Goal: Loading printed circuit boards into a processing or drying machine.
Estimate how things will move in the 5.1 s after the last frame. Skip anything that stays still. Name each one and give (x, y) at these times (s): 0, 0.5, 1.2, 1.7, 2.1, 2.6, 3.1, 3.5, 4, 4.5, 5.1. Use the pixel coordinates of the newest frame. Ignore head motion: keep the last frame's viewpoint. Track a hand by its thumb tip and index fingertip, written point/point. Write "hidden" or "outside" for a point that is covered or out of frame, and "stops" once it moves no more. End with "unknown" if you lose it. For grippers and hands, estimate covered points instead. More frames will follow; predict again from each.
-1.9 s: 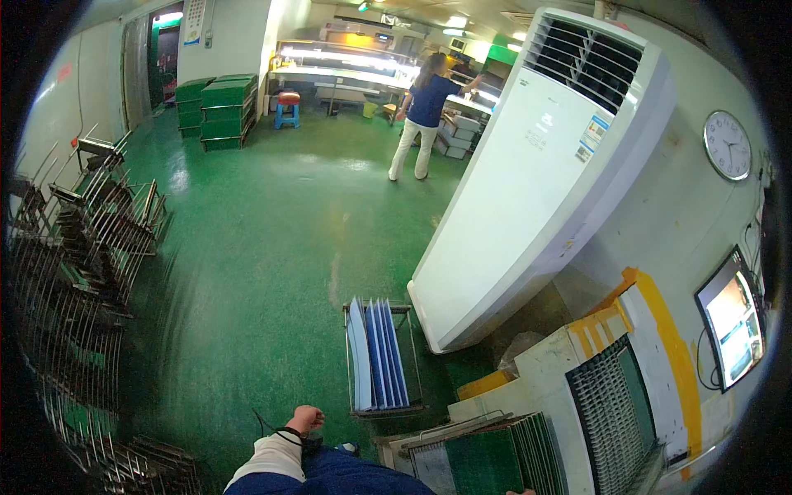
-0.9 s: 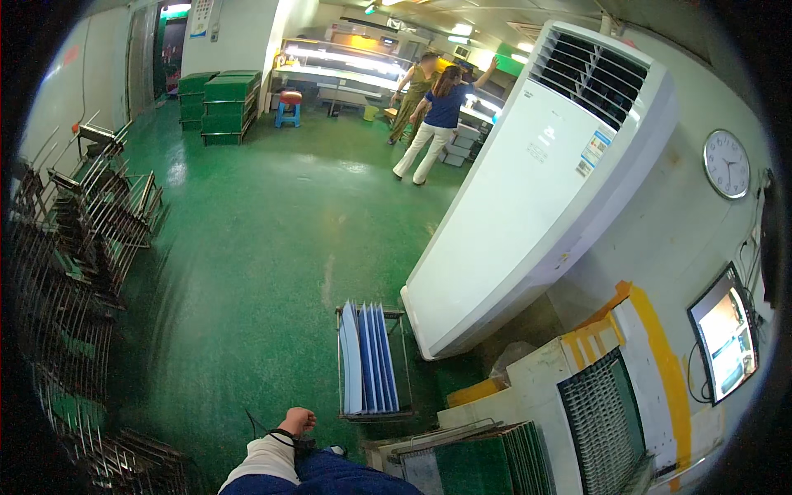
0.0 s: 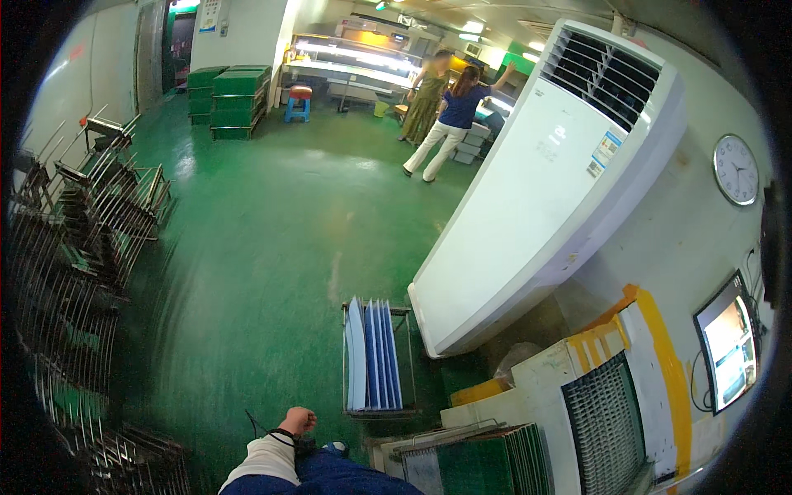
green circuit board: (474, 470) (474, 470) (476, 484) (565, 486) (610, 467) (617, 450) (621, 437) (632, 433) stops
left hand: (310, 414)/(314, 416) (315, 419)/(317, 421) (325, 424)/(326, 427) (325, 430)/(327, 433) (332, 428)/(331, 429) (311, 427)/(310, 431) (306, 429)/(308, 429) (327, 431)/(328, 432) (319, 435)/(321, 437) (326, 436)/(328, 438) (337, 433)/(339, 435)
right hand: outside outside outside outside outside (602, 485)/(601, 483) (602, 468)/(593, 467) (598, 468)/(598, 466) (595, 460)/(603, 455) (585, 469)/(588, 465) outside

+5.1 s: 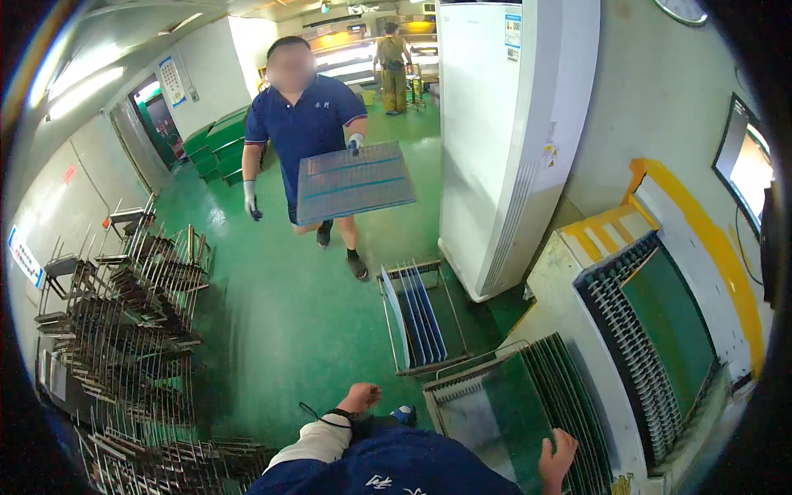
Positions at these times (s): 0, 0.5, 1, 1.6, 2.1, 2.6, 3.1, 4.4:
left hand: (375, 386)/(377, 388) (355, 403)/(356, 404) (361, 399)/(361, 399) (352, 391)/(355, 396) (550, 415)/(547, 425) (587, 391)/(589, 400) (594, 401)/(597, 415) (363, 396)/(365, 400)
right hand: (547, 444)/(557, 434) (540, 443)/(553, 432) (537, 435)/(551, 427) (537, 432)/(547, 430) (476, 443)/(485, 426) (486, 424)/(488, 413) (549, 446)/(563, 439) (541, 438)/(553, 434)

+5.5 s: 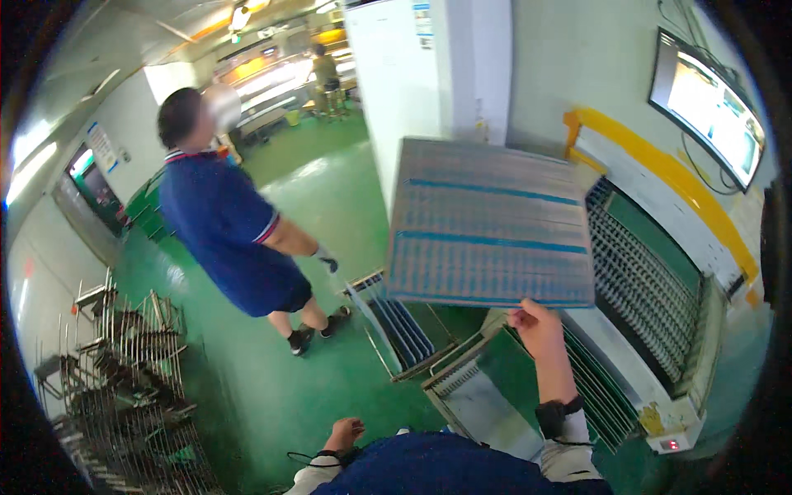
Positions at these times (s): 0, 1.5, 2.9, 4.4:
copper circuit board with blue stripes: (491, 223) (342, 282) hidden hidden
left hand: (357, 421)/(360, 422) (337, 447)/(337, 450) (362, 417)/(363, 419) (355, 436)/(355, 437)
right hand: (530, 300)/(524, 301) (379, 300)/(380, 301) (545, 415)/(561, 395) (568, 391)/(583, 377)

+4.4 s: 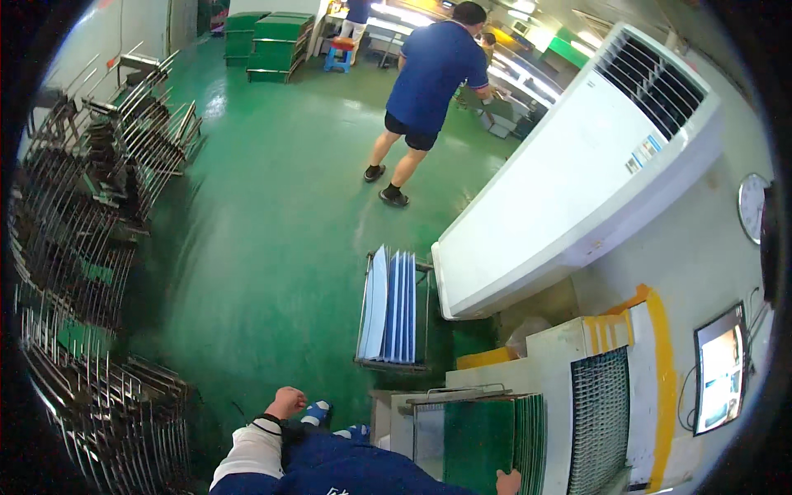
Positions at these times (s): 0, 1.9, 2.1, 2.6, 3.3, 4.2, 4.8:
green circuit board: (479, 445) (555, 462) (594, 458) (596, 435) (605, 424) (617, 418) (617, 418)
left hand: (303, 395)/(303, 396) (319, 382)/(319, 383) (326, 379)/(326, 383) (322, 388)/(318, 385) (320, 403)/(320, 392) (309, 412)/(307, 405) (386, 320)/(371, 284)
right hand: (502, 472)/(515, 469) outside outside (581, 467)/(581, 468) (585, 441)/(589, 439) (589, 430)/(598, 428) (562, 445)/(565, 440)

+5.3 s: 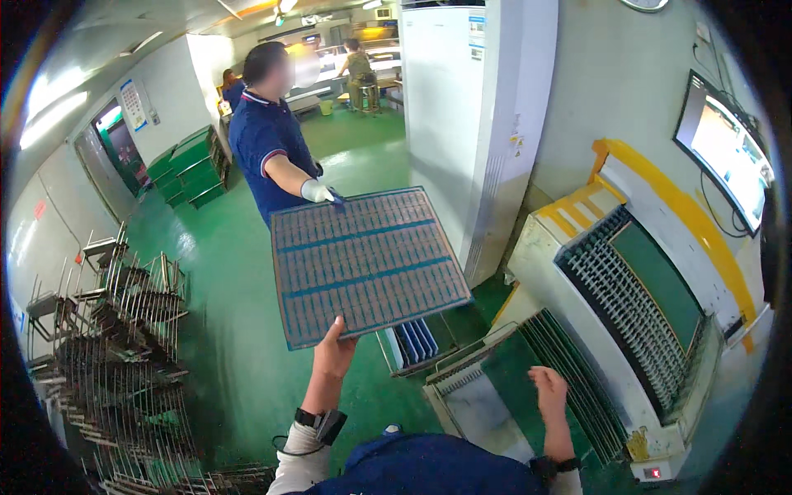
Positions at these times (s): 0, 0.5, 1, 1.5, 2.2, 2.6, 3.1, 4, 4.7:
copper circuit board with blue stripes: (365, 264) (463, 303) (545, 332) (611, 353) (638, 329) (641, 327) (644, 324) (652, 304) (652, 304)
left hand: (337, 322)/(339, 314) (398, 355)/(406, 344) (472, 374)/(481, 361) (441, 381)/(450, 384) (374, 417)/(374, 414) (383, 410)/(383, 410) (379, 413)/(380, 413) (386, 418)/(387, 417) (385, 415)/(386, 415)
right hand: (541, 373)/(536, 369) (493, 381)/(482, 373) (537, 417)/(538, 404) (592, 415)/(587, 412) (624, 378)/(615, 378) (629, 378)/(617, 376) (628, 375)/(614, 371) (557, 400)/(562, 392) (545, 406)/(550, 408)

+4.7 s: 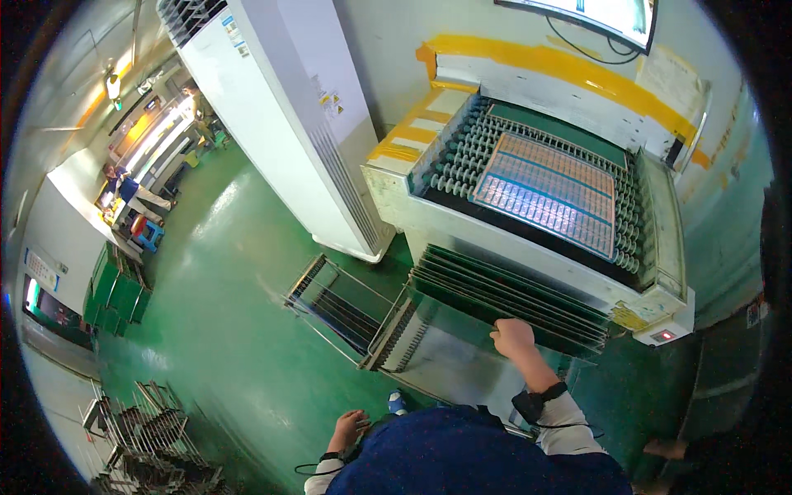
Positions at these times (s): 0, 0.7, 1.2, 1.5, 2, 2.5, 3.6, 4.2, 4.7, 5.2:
left hand: (359, 414)/(363, 412) (340, 426)/(343, 425) (345, 427)/(351, 426) (352, 446)/(358, 439) (360, 453)/(365, 445) (364, 451)/(368, 446) (362, 441)/(364, 433) (357, 443)/(361, 439) (357, 445)/(361, 441) (352, 451)/(356, 448)
right hand: (492, 334)/(500, 333) (489, 326)/(502, 323) (500, 325)/(515, 313) (501, 326)/(515, 314) (497, 324)/(513, 311) stops

